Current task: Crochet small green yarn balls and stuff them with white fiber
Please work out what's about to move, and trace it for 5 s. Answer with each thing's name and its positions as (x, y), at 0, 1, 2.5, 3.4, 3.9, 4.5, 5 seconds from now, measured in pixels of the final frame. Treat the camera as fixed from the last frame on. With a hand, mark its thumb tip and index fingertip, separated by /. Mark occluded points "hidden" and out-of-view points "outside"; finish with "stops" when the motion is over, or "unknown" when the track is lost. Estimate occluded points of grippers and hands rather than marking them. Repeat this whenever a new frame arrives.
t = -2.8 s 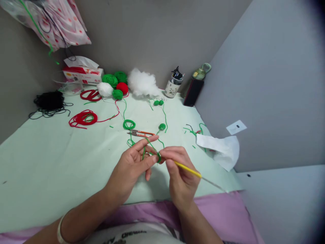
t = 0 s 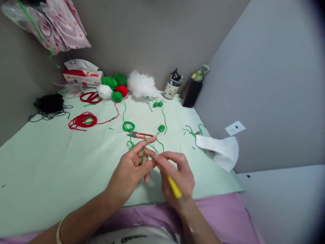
yellow-handled crochet hook: (174, 186) (191, 153) (196, 173) (191, 162) (193, 162) (191, 167) (195, 160)
small green crochet piece with working yarn: (153, 159) (155, 159) (154, 159) (160, 158) (165, 158) (161, 159) (155, 158)
left hand: (160, 159)/(158, 141) (156, 158)/(157, 145) (157, 156)/(157, 140) (155, 152)/(158, 142) (163, 158)/(164, 144) (163, 156)/(160, 137) (157, 154)/(159, 141)
right hand: (162, 165)/(155, 159) (181, 153)/(172, 156) (178, 165)/(170, 163) (175, 156)/(168, 155) (177, 156)/(170, 155) (172, 160)/(165, 158) (178, 156)/(171, 156)

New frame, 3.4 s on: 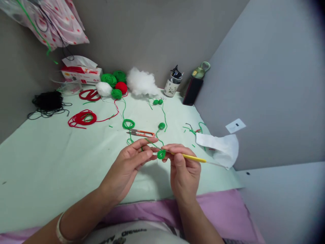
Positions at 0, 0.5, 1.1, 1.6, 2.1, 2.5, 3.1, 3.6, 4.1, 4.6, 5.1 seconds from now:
yellow-handled crochet hook: (192, 158) (194, 158) (193, 164) (197, 156) (193, 152) (199, 171) (186, 182) (170, 187) (192, 155) (201, 168) (201, 163)
left hand: (156, 149)/(159, 139) (164, 154)/(165, 140) (164, 153)/(161, 134) (158, 150)/(160, 138) (160, 156)/(160, 141) (156, 156)/(158, 141) (159, 153)/(161, 141) (160, 151)/(161, 140) (162, 157)/(162, 144) (158, 155)/(159, 142) (158, 151)/(159, 140)
right hand: (176, 152)/(169, 152) (179, 153)/(171, 152) (173, 156)/(166, 155) (179, 153)/(173, 152) (181, 151)/(173, 152) (175, 164)/(166, 161) (168, 165)/(159, 159) (162, 163)/(155, 156) (174, 152)/(167, 151) (177, 162)/(168, 157) (179, 157)/(170, 154)

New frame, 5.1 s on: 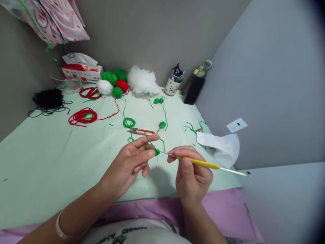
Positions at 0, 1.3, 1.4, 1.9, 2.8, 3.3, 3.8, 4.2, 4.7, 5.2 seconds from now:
yellow-handled crochet hook: (202, 163) (201, 165) (198, 171) (202, 164) (197, 158) (195, 157) (201, 165) (168, 188) (200, 159) (193, 158)
left hand: (158, 150)/(160, 139) (157, 150)/(159, 143) (157, 150)/(159, 144) (157, 150)/(159, 144) (161, 155)/(159, 137) (163, 155)/(156, 133) (158, 153)/(151, 129) (162, 156)/(154, 132) (157, 150)/(156, 134) (162, 153)/(162, 140)
right hand: (180, 156)/(171, 154) (182, 158)/(174, 155) (176, 158)/(168, 155) (184, 156)/(175, 155) (184, 154)/(175, 156) (182, 152)/(172, 154) (181, 160)/(171, 159) (162, 166)/(155, 161) (183, 154)/(175, 153) (176, 154)/(168, 153)

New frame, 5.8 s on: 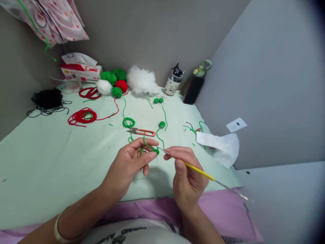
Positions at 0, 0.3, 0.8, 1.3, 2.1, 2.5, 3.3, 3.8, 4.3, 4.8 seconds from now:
yellow-handled crochet hook: (199, 171) (199, 167) (198, 160) (199, 162) (191, 152) (184, 149) (188, 151) (201, 159) (197, 159) (198, 173)
left hand: (158, 150)/(158, 145) (158, 150)/(158, 149) (158, 150)/(159, 153) (157, 151)/(159, 154) (159, 153)/(157, 153) (159, 153)/(158, 150) (160, 155)/(157, 151) (156, 148)/(155, 149) stops
right hand: (178, 158)/(170, 155) (179, 158)/(171, 155) (184, 155)/(174, 154) (184, 156)/(174, 156) (181, 150)/(173, 152) (180, 145)/(172, 148) (181, 147)/(174, 149) (187, 153)/(177, 152) (182, 153)/(174, 153) (178, 160)/(169, 158)

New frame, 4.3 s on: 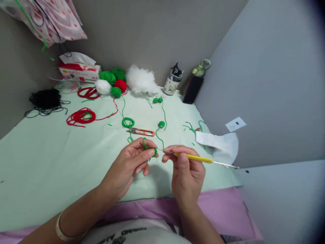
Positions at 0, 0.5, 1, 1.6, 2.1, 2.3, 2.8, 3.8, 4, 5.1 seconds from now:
yellow-handled crochet hook: (197, 158) (198, 172) (199, 168) (195, 160) (187, 160) (186, 166) (192, 152) (197, 157) (187, 181) (198, 172)
small green crochet piece with working yarn: (155, 153) (155, 153) (156, 154) (159, 155) (161, 157) (160, 157) (160, 156) (156, 155) stops
left hand: (157, 149)/(156, 149) (155, 149)/(154, 150) (157, 151)/(155, 151) (161, 153)/(156, 151) (161, 155)/(158, 150) (162, 157)/(159, 145) (162, 153)/(156, 132) (160, 153)/(157, 135) (160, 154)/(156, 134) (157, 154)/(157, 139)
right hand: (182, 152)/(173, 152) (178, 159)/(169, 157) (181, 158)/(173, 157) (181, 153)/(173, 153) (169, 158)/(166, 154) (165, 159)/(163, 155) (182, 149)/(174, 152) (179, 154)/(170, 155) (162, 164)/(156, 156) (174, 162)/(165, 159)

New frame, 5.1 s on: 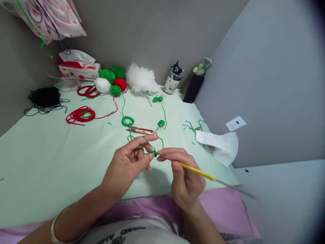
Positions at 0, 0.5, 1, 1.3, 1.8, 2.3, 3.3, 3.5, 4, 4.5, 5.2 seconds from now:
yellow-handled crochet hook: (198, 171) (196, 156) (200, 158) (191, 157) (198, 170) (167, 188) (189, 157) (190, 151) (191, 155) (202, 158) (197, 161)
left hand: (156, 153)/(157, 138) (157, 150)/(159, 137) (156, 147)/(158, 139) (159, 152)/(160, 139) (157, 153)/(157, 139) (160, 153)/(160, 139) (159, 151)/(159, 139) (160, 153)/(160, 140) (159, 153)/(161, 144) (153, 149)/(156, 145) (156, 152)/(157, 149)
right hand: (174, 161)/(164, 158) (177, 154)/(169, 153) (176, 152)/(170, 149) (173, 151)/(166, 150) (175, 161)/(166, 157) (163, 163)/(153, 158) (173, 151)/(166, 151) (174, 149)/(167, 150) (175, 149)/(168, 149) (184, 152)/(175, 151) (178, 153)/(171, 152)

